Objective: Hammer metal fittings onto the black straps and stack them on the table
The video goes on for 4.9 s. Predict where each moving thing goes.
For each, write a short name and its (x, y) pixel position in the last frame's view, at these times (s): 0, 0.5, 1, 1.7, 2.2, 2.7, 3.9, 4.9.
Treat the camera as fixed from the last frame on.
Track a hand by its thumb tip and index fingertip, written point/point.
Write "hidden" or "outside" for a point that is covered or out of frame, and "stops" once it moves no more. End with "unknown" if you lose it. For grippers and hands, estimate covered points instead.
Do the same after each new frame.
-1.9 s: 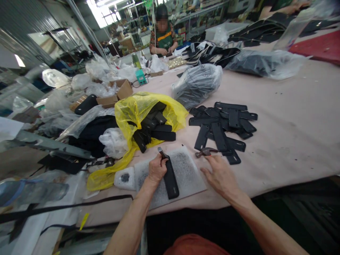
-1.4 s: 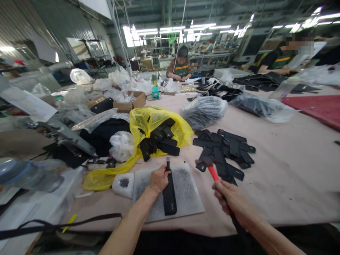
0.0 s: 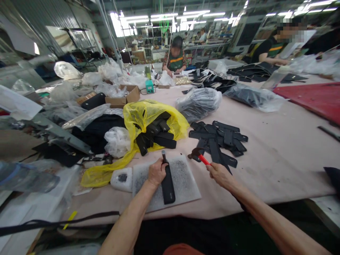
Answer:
claw hammer with red and black handle: (214, 171) (213, 178) (213, 178) (213, 178) (213, 178) (213, 178) (204, 163) (223, 184)
metal punch tool: (164, 157) (159, 153) (150, 160) (152, 161) (154, 162) (164, 165) (167, 164) (165, 163)
black strap: (168, 185) (167, 181) (167, 181) (163, 159) (163, 159) (164, 157) (162, 159) (162, 159)
left hand: (164, 163)/(166, 162) (162, 159)/(163, 159) (157, 165)/(158, 164) (158, 166)/(160, 164) (162, 166)/(164, 164) (165, 167)/(167, 165) stops
right hand: (208, 163)/(209, 170) (165, 193)/(163, 175) (166, 206)/(164, 178) (170, 175)/(166, 166) (170, 172)/(169, 164) (170, 172)/(169, 164) (198, 163)/(206, 170) (219, 180)/(223, 189)

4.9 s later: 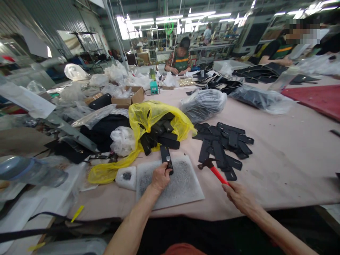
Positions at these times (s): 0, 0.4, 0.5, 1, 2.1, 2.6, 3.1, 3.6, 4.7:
claw hammer with red and black handle: (227, 186) (225, 193) stops
metal punch tool: (169, 162) (167, 162) (167, 163) (154, 163) stops
black strap: (166, 159) (167, 156) (166, 157) (166, 160) (192, 150) (186, 143) (228, 142) (231, 141) (231, 141)
black strap: (169, 142) (169, 142) (169, 142) (169, 142) (169, 142) (169, 142) (169, 142) (168, 142) (166, 154)
left hand: (168, 168)/(170, 167) (168, 167)/(170, 165) (168, 167)/(170, 164) (159, 166)/(160, 165) stops
right hand: (223, 182)/(227, 191) (178, 171)/(176, 166) (173, 170)/(171, 166) (173, 170)/(171, 166) (193, 149)/(195, 148) (191, 142)/(196, 141) (226, 135)/(228, 132) (174, 144)/(176, 142) (173, 142)/(174, 138)

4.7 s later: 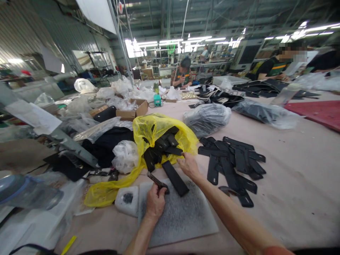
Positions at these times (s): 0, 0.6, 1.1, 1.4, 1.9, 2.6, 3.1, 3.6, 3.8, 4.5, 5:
metal punch tool: (157, 182) (158, 182) (158, 182) (158, 181) (158, 183) (162, 188) (162, 188) (161, 187) stops
black strap: (175, 178) (175, 178) (175, 178) (175, 178) (175, 178) (180, 178) (195, 189) (190, 195) (185, 196) (164, 172) (163, 167)
bunch of black straps: (162, 143) (162, 143) (154, 152) (153, 154) (158, 160) (158, 166) stops
right hand: (179, 159)/(180, 155) (165, 147)/(170, 142) (146, 155)/(156, 143) (149, 160)/(154, 146) (158, 164)/(165, 155) (180, 191)/(184, 182) (200, 184)/(200, 185) (199, 179)/(199, 179) (194, 177)/(192, 175) (162, 160)/(165, 153) (170, 176)/(174, 172)

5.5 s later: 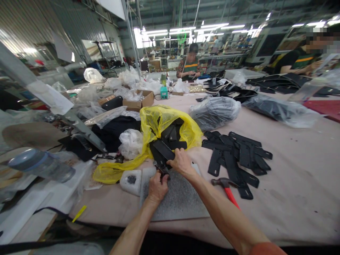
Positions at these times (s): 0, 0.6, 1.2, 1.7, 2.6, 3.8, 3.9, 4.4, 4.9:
metal punch tool: (161, 170) (160, 171) (151, 180) (158, 182) stops
black strap: (165, 151) (165, 152) (199, 179) (192, 199) (193, 206) (194, 202) (193, 203) (199, 208) (206, 225)
left hand: (165, 175)/(165, 173) (165, 175)/(165, 172) (158, 184)/(157, 191) (180, 195)/(178, 200) (185, 202)/(171, 186) (195, 221)/(200, 221) (192, 217)/(196, 219) (170, 203)/(168, 200) (182, 200)/(180, 204)
right hand: (169, 162)/(175, 155) (171, 160)/(174, 152) (210, 187)/(214, 181) (205, 214)/(209, 207) (207, 223)/(206, 223) (201, 225)/(199, 230) (200, 225)/(199, 228) (224, 221)/(222, 219) (236, 236)/(225, 228)

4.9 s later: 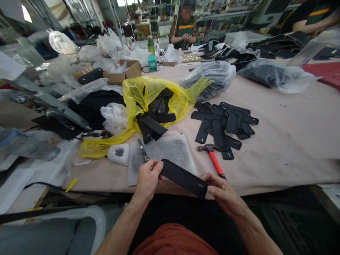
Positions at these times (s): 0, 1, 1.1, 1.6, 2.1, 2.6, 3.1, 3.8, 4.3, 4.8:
black strap: (183, 178) (192, 199) (191, 198) (191, 204) (191, 191) (189, 170) (183, 152) stops
black strap: (155, 125) (155, 125) (155, 125) (155, 125) (155, 125) (155, 125) (155, 125) (152, 126) (149, 164) (160, 184)
left hand: (164, 162)/(163, 167) (171, 172)/(174, 174) (172, 173)/(175, 175) (171, 176)/(175, 179) (140, 155)/(140, 154) (83, 198)/(88, 198) (101, 201)/(106, 198) (104, 193)/(106, 188) (143, 162)/(147, 164) (154, 177)/(158, 182)
right hand: (210, 184)/(202, 180) (181, 180)/(179, 176) (180, 179)/(178, 177) (178, 180)/(177, 184) (182, 171)/(182, 169) (180, 154)/(182, 149) (180, 141)/(179, 137) (159, 131)/(163, 135) (158, 174)/(162, 175) (168, 161)/(169, 165)

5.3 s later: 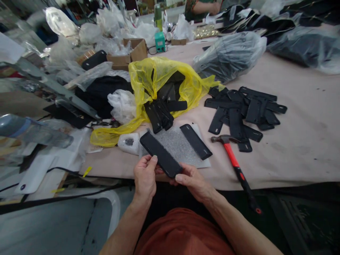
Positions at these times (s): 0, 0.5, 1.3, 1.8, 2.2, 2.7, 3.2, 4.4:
black strap: (161, 154) (165, 159) (167, 156) (167, 157) (165, 157) (162, 170) (154, 153) (163, 152)
left hand: (158, 155)/(156, 157) (159, 160)/(153, 158) (169, 173)/(174, 173) (161, 168)/(164, 169) (117, 164)/(121, 159) (140, 164)/(142, 169) (155, 165)/(152, 167) (162, 167)/(167, 167)
right hand: (176, 175)/(171, 169) (174, 177)/(174, 179) (175, 175)/(176, 180) (174, 176)/(177, 181) (185, 171)/(185, 173) (183, 163)/(185, 166) (174, 149)/(165, 156) (169, 165)/(167, 171)

